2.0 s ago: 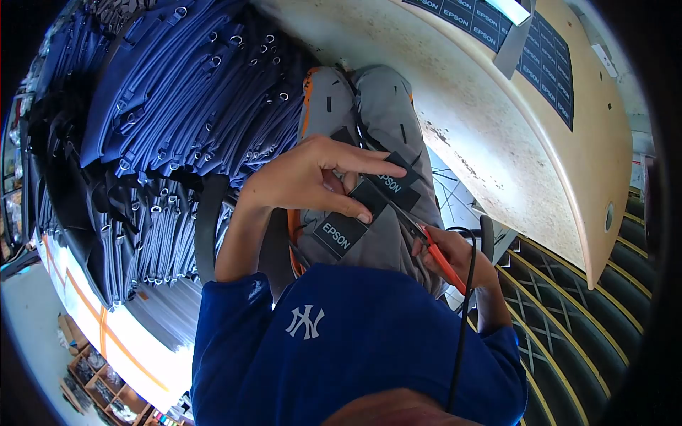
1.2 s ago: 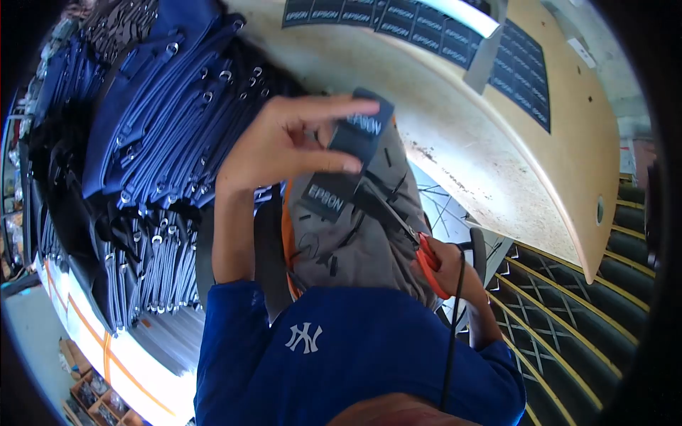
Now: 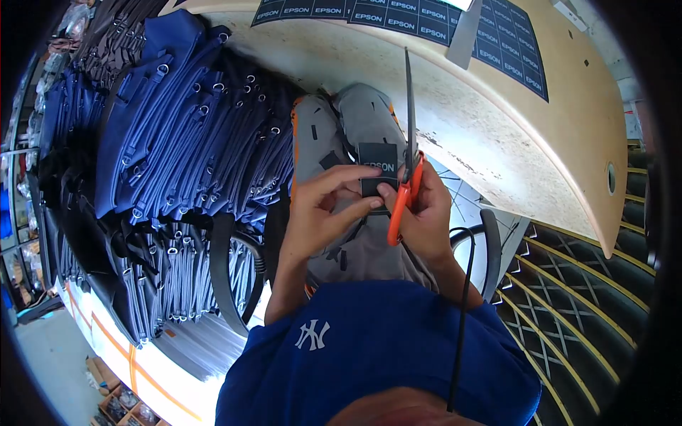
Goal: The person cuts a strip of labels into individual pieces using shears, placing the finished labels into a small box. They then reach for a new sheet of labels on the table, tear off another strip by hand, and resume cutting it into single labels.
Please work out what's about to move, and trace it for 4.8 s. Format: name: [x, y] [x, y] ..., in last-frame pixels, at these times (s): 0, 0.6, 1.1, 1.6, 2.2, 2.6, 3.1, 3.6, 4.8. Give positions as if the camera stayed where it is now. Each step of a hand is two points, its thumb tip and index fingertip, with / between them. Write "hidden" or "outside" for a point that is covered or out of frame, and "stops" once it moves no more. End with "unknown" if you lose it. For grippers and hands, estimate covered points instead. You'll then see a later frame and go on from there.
orange-handled shears: [410, 162] [414, 212] [421, 239] [416, 247] [412, 247] [413, 245] [414, 234] [433, 236] [370, 165]
short black EPSON label strip: [377, 174] [341, 172] [347, 198] [356, 216] [355, 216] [355, 206] outside hidden hidden
long black EPSON label strip: [369, 199] [369, 199] [369, 199] [369, 199] [369, 199] [369, 199] [369, 199] [369, 199] [343, 174]
left hand: [374, 208]/[375, 173] [338, 201]/[335, 145] [336, 226]/[350, 171] [340, 241]/[365, 196] [341, 240]/[368, 197] [337, 234]/[363, 189] [399, 1]/outside outside [334, 234]/[336, 216]
right hand: [386, 195]/[394, 159] [418, 251]/[420, 216] [432, 292]/[421, 240] [427, 281]/[413, 262] [423, 273]/[416, 272] [424, 273]/[426, 272] [422, 278]/[418, 261] [422, 264]/[425, 243] [345, 193]/[362, 191]

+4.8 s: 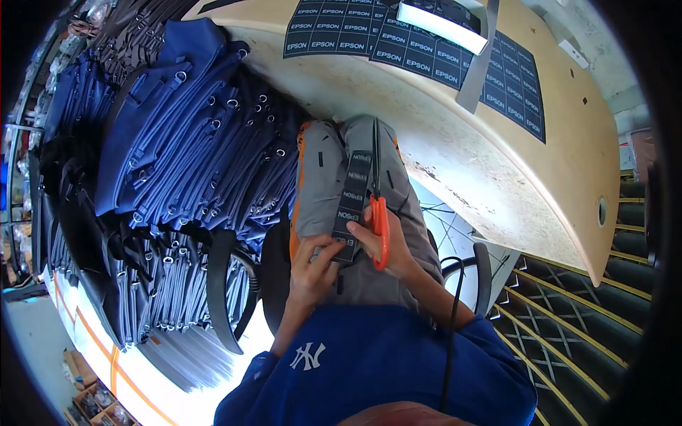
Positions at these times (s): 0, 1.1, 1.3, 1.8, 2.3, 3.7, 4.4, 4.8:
orange-handled shears: [376, 197] [380, 230] [386, 242] [396, 235] [405, 218] [419, 279] [409, 284] [411, 286]
long black EPSON label strip: [352, 204] [328, 210] [326, 210] [329, 211] [368, 255] [349, 255] [362, 263] [360, 266]
left hand: [336, 260]/[340, 243] [324, 244]/[324, 242] [322, 244]/[324, 243] [321, 226]/[322, 214] [365, 271]/[371, 241] [346, 274]/[352, 230] [354, 290]/[368, 242] [354, 289]/[368, 241]
right hand: [351, 222]/[366, 221] [370, 252]/[384, 238] [381, 273]/[397, 255] [411, 253]/[398, 265] [386, 245]/[392, 239] [439, 326]/[422, 280] [423, 307]/[418, 298] [423, 307]/[424, 299]

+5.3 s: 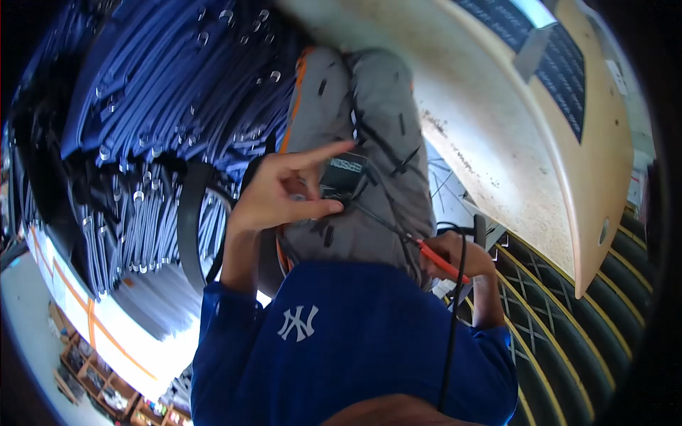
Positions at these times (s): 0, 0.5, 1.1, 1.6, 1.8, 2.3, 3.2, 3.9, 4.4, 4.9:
orange-handled shears: [411, 239] [422, 237] [470, 170] [451, 147] [441, 152] [452, 164] [423, 245] [420, 247] [418, 250] [421, 233]
long black EPSON label strip: [341, 179] [383, 115] outside [394, 119] [396, 124] [387, 147] [381, 192] [389, 209] [384, 210] outside
right hand: [426, 274]/[428, 267] [429, 267]/[421, 260] [485, 196]/[430, 183] [393, 175]/[407, 159] [396, 179]/[409, 158] [420, 190]/[426, 175] [438, 310]/[424, 253] [432, 290]/[420, 256] [428, 282]/[436, 270] [425, 268]/[427, 260]

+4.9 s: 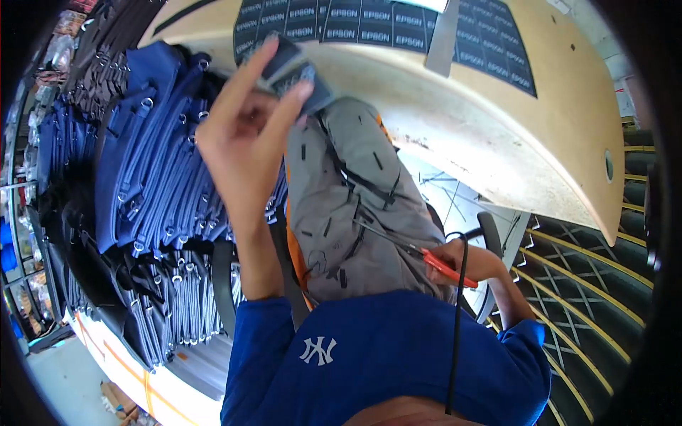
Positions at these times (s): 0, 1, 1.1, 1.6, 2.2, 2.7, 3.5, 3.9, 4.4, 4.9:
orange-handled shears: [418, 251] [413, 161] [417, 151] [382, 179] [392, 211] [405, 248] [407, 255] [407, 258] [414, 247] [429, 236]
long black EPSON label strip: [286, 72] [332, 119] [353, 151] [338, 183] [321, 184] [331, 207] [353, 225] [354, 222] [319, 99] outside
left hand: [306, 92]/[272, 49] [352, 177]/[348, 145] [363, 207]/[361, 177] [345, 210]/[338, 178] [331, 222]/[320, 177] [329, 253]/[333, 202] [339, 268]/[359, 225] [340, 264]/[359, 222] [327, 144]/[321, 88] outside
right hand: [429, 281]/[433, 273] [386, 210]/[383, 193] [379, 198]/[380, 180] [360, 223]/[366, 204] [395, 274]/[389, 226] [429, 301]/[412, 259] [418, 289]/[422, 269] [417, 287]/[435, 275] [419, 273]/[431, 265] [429, 262]/[423, 255]

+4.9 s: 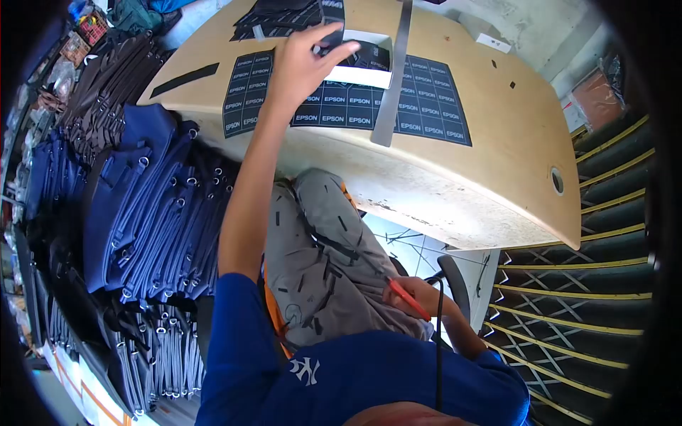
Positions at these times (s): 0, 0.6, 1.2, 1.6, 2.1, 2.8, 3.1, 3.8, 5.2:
orange-handled shears: [388, 279] [364, 219] [360, 259] [379, 290] [375, 290] [378, 292] [383, 289] [389, 279] [402, 267]
long black EPSON label strip: [331, 30] [325, 231] [306, 253] [306, 272] [320, 280] [319, 277] [319, 265] [346, 45] hidden
small white cardboard box: [359, 60] [359, 60] [359, 60] [359, 60] [359, 60] [359, 60] [359, 60] [359, 60] [437, 73]
left hand: [351, 49]/[341, 29] [332, 260]/[320, 232] [310, 274]/[302, 239] [308, 294]/[307, 256] [320, 305]/[328, 268] [319, 301]/[325, 265] [319, 286]/[324, 252] [355, 54]/[358, 42] [410, 59]/[395, 68]
right hand: [390, 299]/[386, 297] [336, 257]/[345, 243] [373, 310]/[357, 275] [405, 337]/[391, 296] [394, 325]/[391, 299] [386, 318]/[401, 304] [390, 316]/[407, 301] [399, 297]/[404, 308] [408, 284]/[405, 298]

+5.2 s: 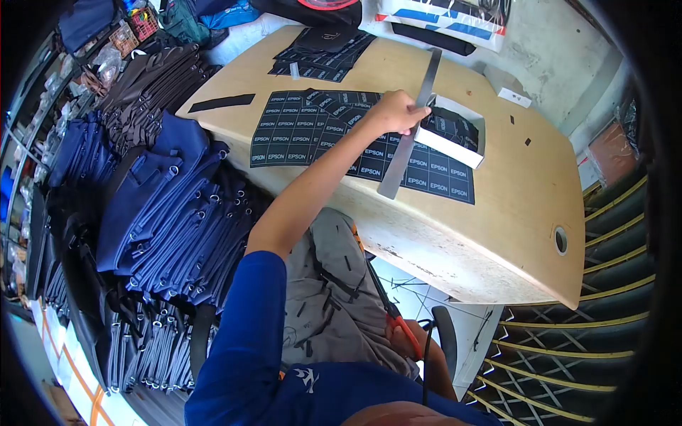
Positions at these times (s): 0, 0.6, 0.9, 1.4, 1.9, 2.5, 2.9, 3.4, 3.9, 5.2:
orange-handled shears: [392, 311] [381, 308] [376, 309] [364, 285] [376, 256] [382, 244] [352, 259] [337, 275] [333, 279] [358, 335]
black EPSON label strip: hidden [340, 118] [330, 127] [332, 156] [337, 158] [326, 286] [306, 283] [299, 301] [274, 292] [306, 322]
left hand: [427, 116]/[412, 122] [353, 136]/[342, 104] [347, 153]/[338, 107] [328, 187]/[330, 164] [327, 203]/[337, 167] [304, 310]/[321, 301] [282, 344]/[274, 272] [300, 304]/[295, 281] [280, 303]/[271, 274] [304, 333]/[314, 300]
right hand: [394, 327]/[391, 340] [381, 323]/[386, 336] [375, 324]/[381, 338] [353, 306]/[356, 312] [349, 282]/[354, 277] [338, 255]/[352, 257] [307, 281]/[326, 282] [303, 298]/[318, 296] [322, 307]/[338, 283] [364, 355]/[365, 339]

